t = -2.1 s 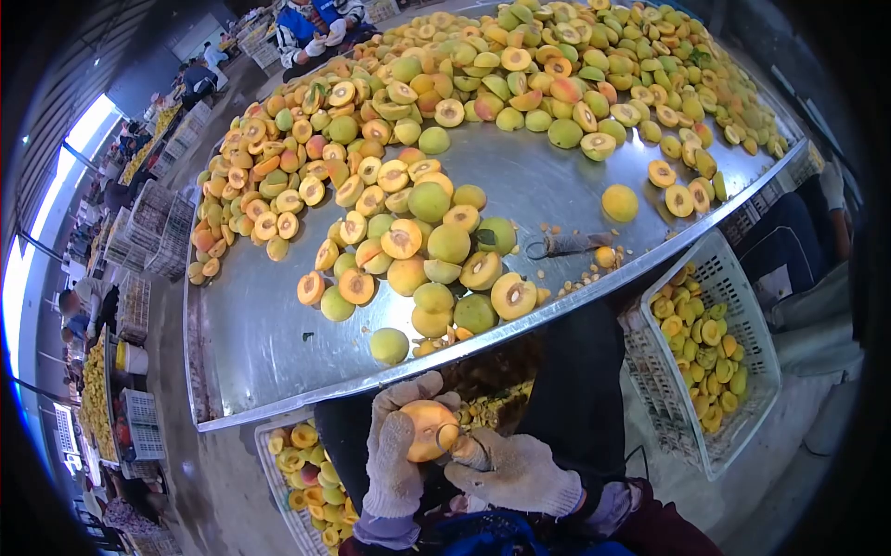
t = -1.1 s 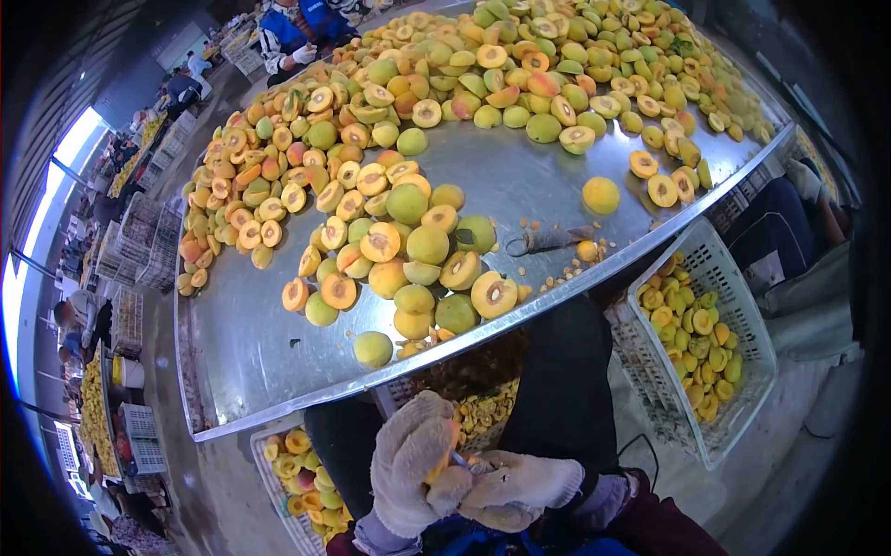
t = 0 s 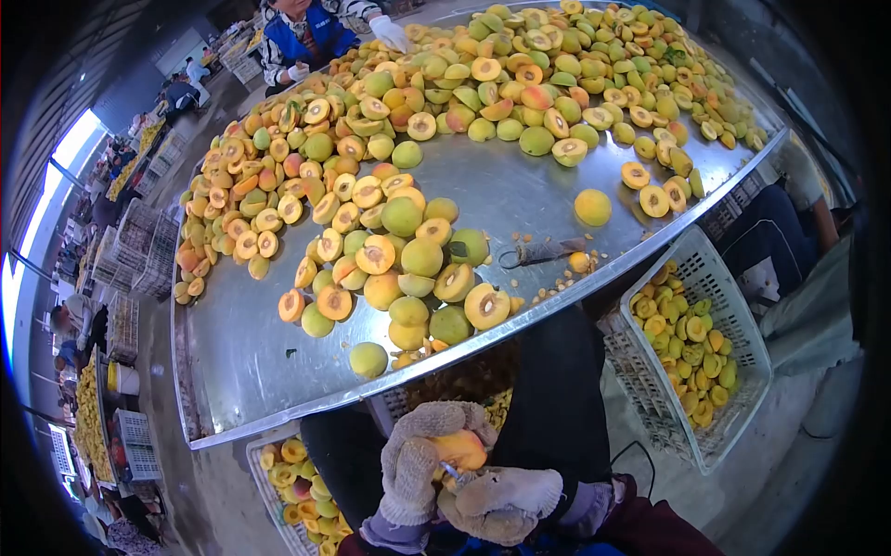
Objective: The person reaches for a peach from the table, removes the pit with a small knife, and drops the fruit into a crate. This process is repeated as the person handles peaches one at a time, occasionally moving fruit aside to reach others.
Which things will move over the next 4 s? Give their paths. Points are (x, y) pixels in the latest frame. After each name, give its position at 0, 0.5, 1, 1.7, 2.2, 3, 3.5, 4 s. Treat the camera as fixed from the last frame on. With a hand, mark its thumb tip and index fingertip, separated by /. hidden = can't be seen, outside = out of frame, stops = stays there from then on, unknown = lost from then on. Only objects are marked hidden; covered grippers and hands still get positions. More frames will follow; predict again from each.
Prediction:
small pitting knife: (454, 474) (467, 460) (421, 458) (392, 467) (369, 480) (346, 489) (352, 480) (353, 472)
orange peach half: (458, 450) (416, 444) (294, 530) hidden hidden hidden hidden hidden
left hand: (423, 451)/(451, 416) (365, 421)/(408, 409) (263, 531)/(277, 515) (324, 535)/(315, 534) (319, 497)/(301, 487) (337, 485)/(319, 471) (314, 460)/(308, 454) (284, 465)/(261, 457)
right hand: (456, 499)/(467, 523) (481, 500)/(478, 514) (428, 488)/(441, 504) (398, 491)/(415, 503) (379, 503)/(390, 512) (353, 512)/(362, 518) (360, 503)/(367, 510) (360, 500)/(368, 505)

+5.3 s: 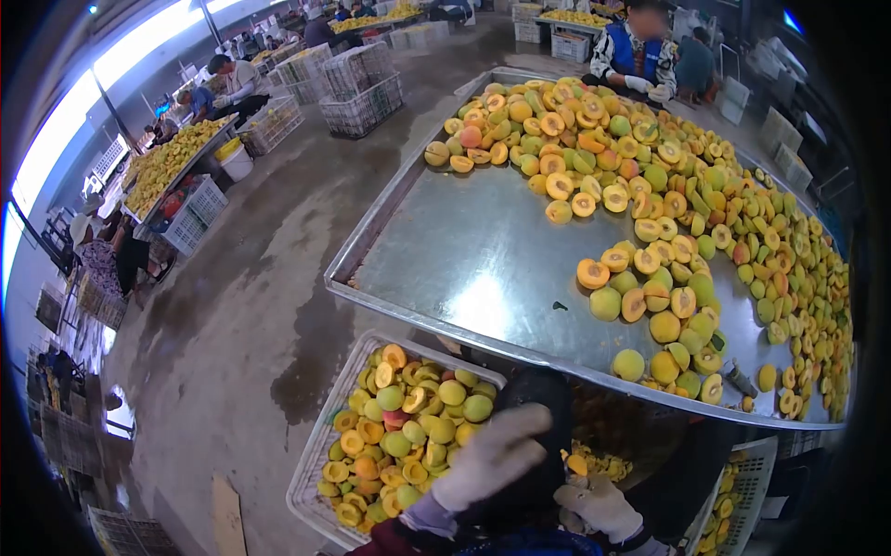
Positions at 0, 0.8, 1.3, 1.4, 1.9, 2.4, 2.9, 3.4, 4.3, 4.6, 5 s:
small pitting knife: (574, 473) (628, 469) (675, 458) (666, 461) (668, 462) (671, 467) (661, 474) (677, 474) (658, 477) (666, 476) (680, 474)
green-skinned peach half: (628, 366) (628, 366) (628, 366) (627, 363) (620, 348) (669, 416) (673, 452) (699, 453) (689, 445) (690, 450) (708, 449)
left hand: (533, 449)/(535, 420) (673, 395)/(675, 368) (686, 367)/(698, 350) (680, 366)/(686, 345) (628, 370)/(623, 338) (669, 374)/(674, 392) (682, 418)/(673, 426) (716, 438)/(697, 430) (702, 430)/(686, 418) (701, 434)/(688, 423) (723, 441)/(703, 425)
right hand: (561, 496)/(563, 501) (623, 486)/(627, 476) (667, 471)/(661, 464) (658, 476)/(653, 465) (663, 477)/(652, 467) (673, 479)/(658, 474) (646, 499)/(657, 480) (667, 495)/(666, 480) (653, 495)/(648, 486) (659, 492)/(658, 479) (675, 487)/(661, 487)

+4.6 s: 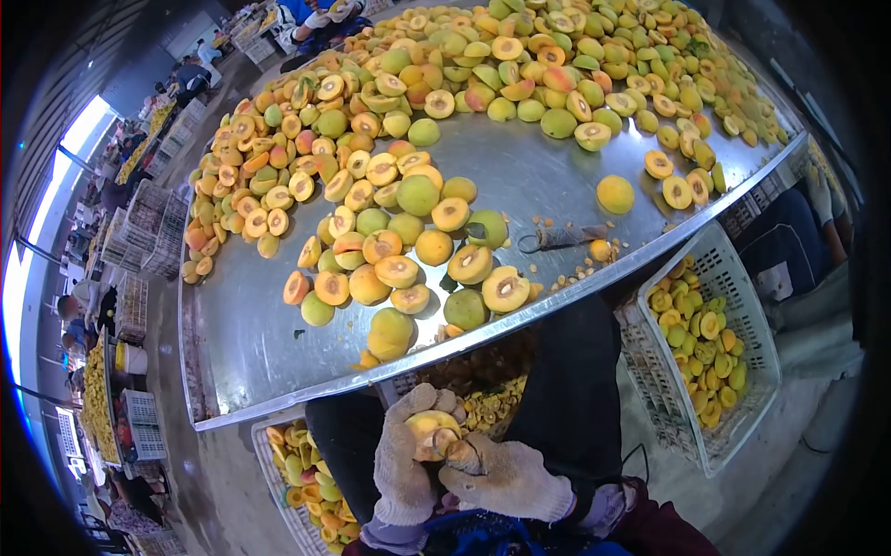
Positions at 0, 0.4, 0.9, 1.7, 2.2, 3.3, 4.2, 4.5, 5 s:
small pitting knife: (461, 452) (470, 449) (487, 450) (480, 448) (478, 458) (437, 443) (444, 444) (449, 447) (455, 441)
green-skinned peach half: (432, 435) (450, 430) (475, 423) (482, 432) (487, 437) hidden hidden hidden hidden
yellow-green peach half: (391, 327) (391, 327) (391, 327) (391, 327) (391, 327) (391, 327) (397, 393) (409, 406) (427, 419)
left hand: (399, 429)/(425, 395) (428, 434)/(441, 392) (476, 417)/(473, 387) (486, 413)/(482, 390) (459, 426)/(497, 414) (309, 426)/(302, 413) (427, 405)/(406, 377) (365, 394)/(409, 375) (382, 406)/(427, 385)
right hand: (445, 482)/(458, 455) (451, 478)/(446, 475) (473, 473)/(465, 484) (468, 467)/(462, 477) (476, 469)/(477, 496) (433, 469)/(441, 472) (436, 482)/(444, 446) (435, 475)/(453, 444) (438, 476)/(456, 443)

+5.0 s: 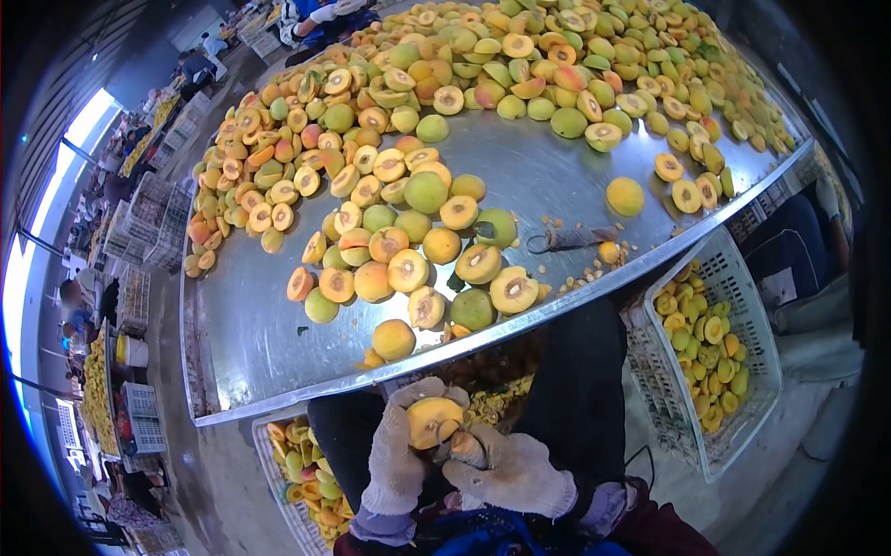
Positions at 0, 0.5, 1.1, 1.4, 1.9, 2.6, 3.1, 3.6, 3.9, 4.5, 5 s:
small pitting knife: (461, 443) (459, 449) (474, 480) (464, 476) (450, 454) (451, 437) (462, 449) (476, 469) (481, 478) (439, 464) (459, 440)
yellow-orange peach half: (393, 339) (393, 339) (393, 339) (393, 339) (393, 339) (386, 375) (440, 427) (466, 441) (471, 445) (418, 432) hidden
left hand: (389, 409)/(433, 386) (409, 425)/(436, 395) (447, 448)/(466, 427) (385, 395)/(423, 386) (349, 402)/(341, 380) (344, 362)/(382, 339) (406, 428)/(434, 393) (454, 422)/(470, 417) (484, 437)/(480, 420) (374, 421)/(405, 401) (302, 462)/(299, 456)
right hand: (443, 479)/(461, 445) (445, 481)/(456, 452) (479, 502)/(470, 526) (469, 497)/(464, 514) (441, 489)/(434, 478) (436, 467)/(446, 445) (442, 476)/(464, 447) (462, 496)/(469, 508) (474, 504)/(477, 519) (440, 498)/(448, 505) (441, 465)/(451, 459)

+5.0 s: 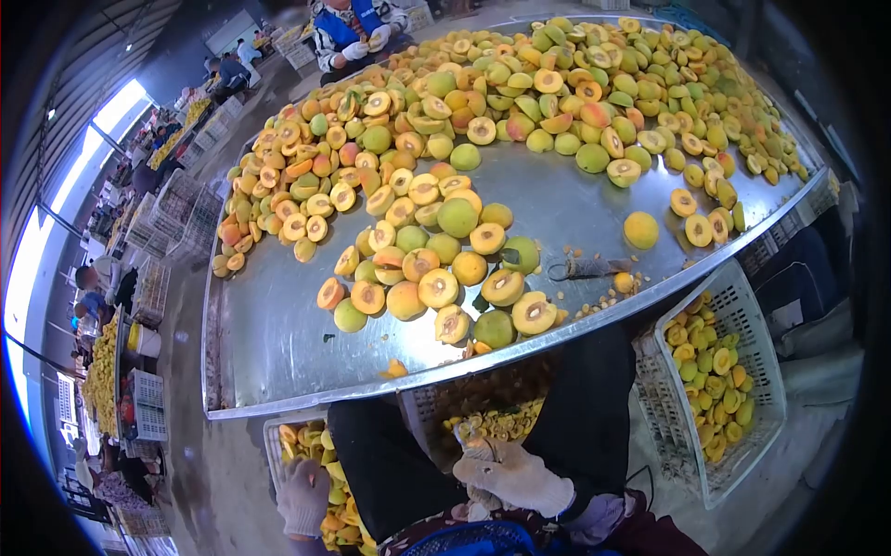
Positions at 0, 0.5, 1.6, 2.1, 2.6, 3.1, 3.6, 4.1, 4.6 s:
small pitting knife: (475, 446) (483, 435) (502, 445) (508, 434) (492, 455) (483, 455) (489, 463) (507, 481) (502, 471)
yellow peach half: (452, 325) (460, 326) (480, 423) (478, 428) (463, 426) (475, 434) (491, 441) (500, 446) (509, 452)
left hand: (318, 460)/(314, 455) (465, 329)/(436, 316) (481, 418)/(472, 391) (463, 418)/(471, 393) (435, 398)/(459, 387) (446, 425)/(467, 398) (464, 430)/(483, 405) (515, 448)/(512, 427) (505, 441)/(525, 429)
right hand: (456, 468)/(464, 465) (467, 462)/(473, 449) (477, 460)/(495, 419) (480, 454)/(500, 412) (471, 476)/(488, 448) (476, 490)/(474, 463) (472, 493)/(475, 468) (502, 503)/(497, 518) (518, 499)/(508, 517)

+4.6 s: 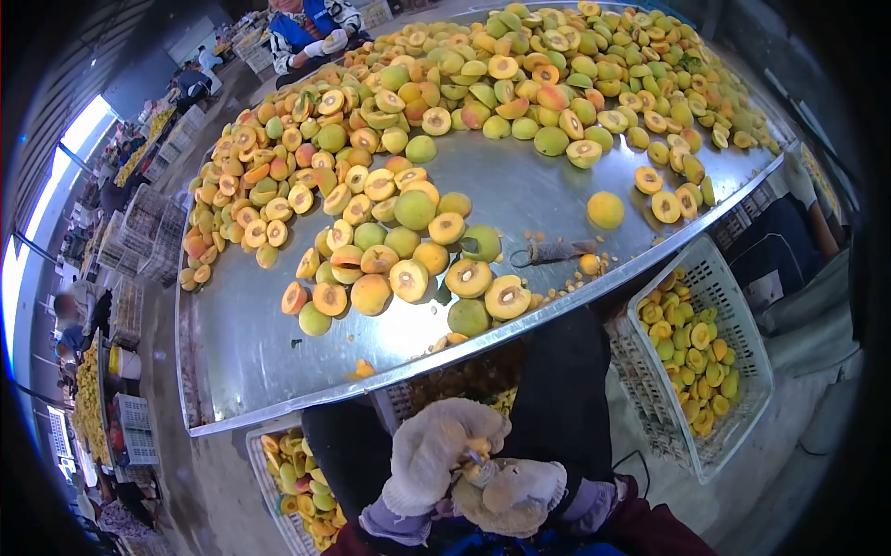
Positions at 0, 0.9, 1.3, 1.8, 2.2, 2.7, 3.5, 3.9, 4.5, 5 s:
small pitting knife: (473, 468) (467, 456) (469, 430) (469, 438) (481, 423) (458, 444) (442, 464) (445, 466) (440, 458) (451, 459)
yellow peach half: (476, 449) (398, 431) (373, 424) hidden hidden hidden hidden hidden hidden hidden
large green-skinned peach half: (507, 297) (507, 297) (507, 297) (507, 297) (471, 316) (434, 409) (406, 437) (421, 439) (416, 441) (427, 446)
left hand: (471, 439)/(493, 423) (469, 409)/(477, 393) (341, 401)/(364, 396) (434, 352)/(428, 326) (474, 323)/(473, 300) (428, 415)/(417, 378) (434, 448)/(416, 413) (438, 456)/(419, 424) (379, 420)/(405, 405) (397, 442)/(422, 404)
right hand: (492, 497)/(486, 514) (478, 478)/(473, 502) (474, 464)/(475, 481) (464, 474)/(464, 482) (473, 460)/(485, 476) (443, 473)/(454, 450) (439, 478)/(462, 458) (440, 482)/(462, 464) (428, 493)/(441, 461) (436, 489)/(439, 490)

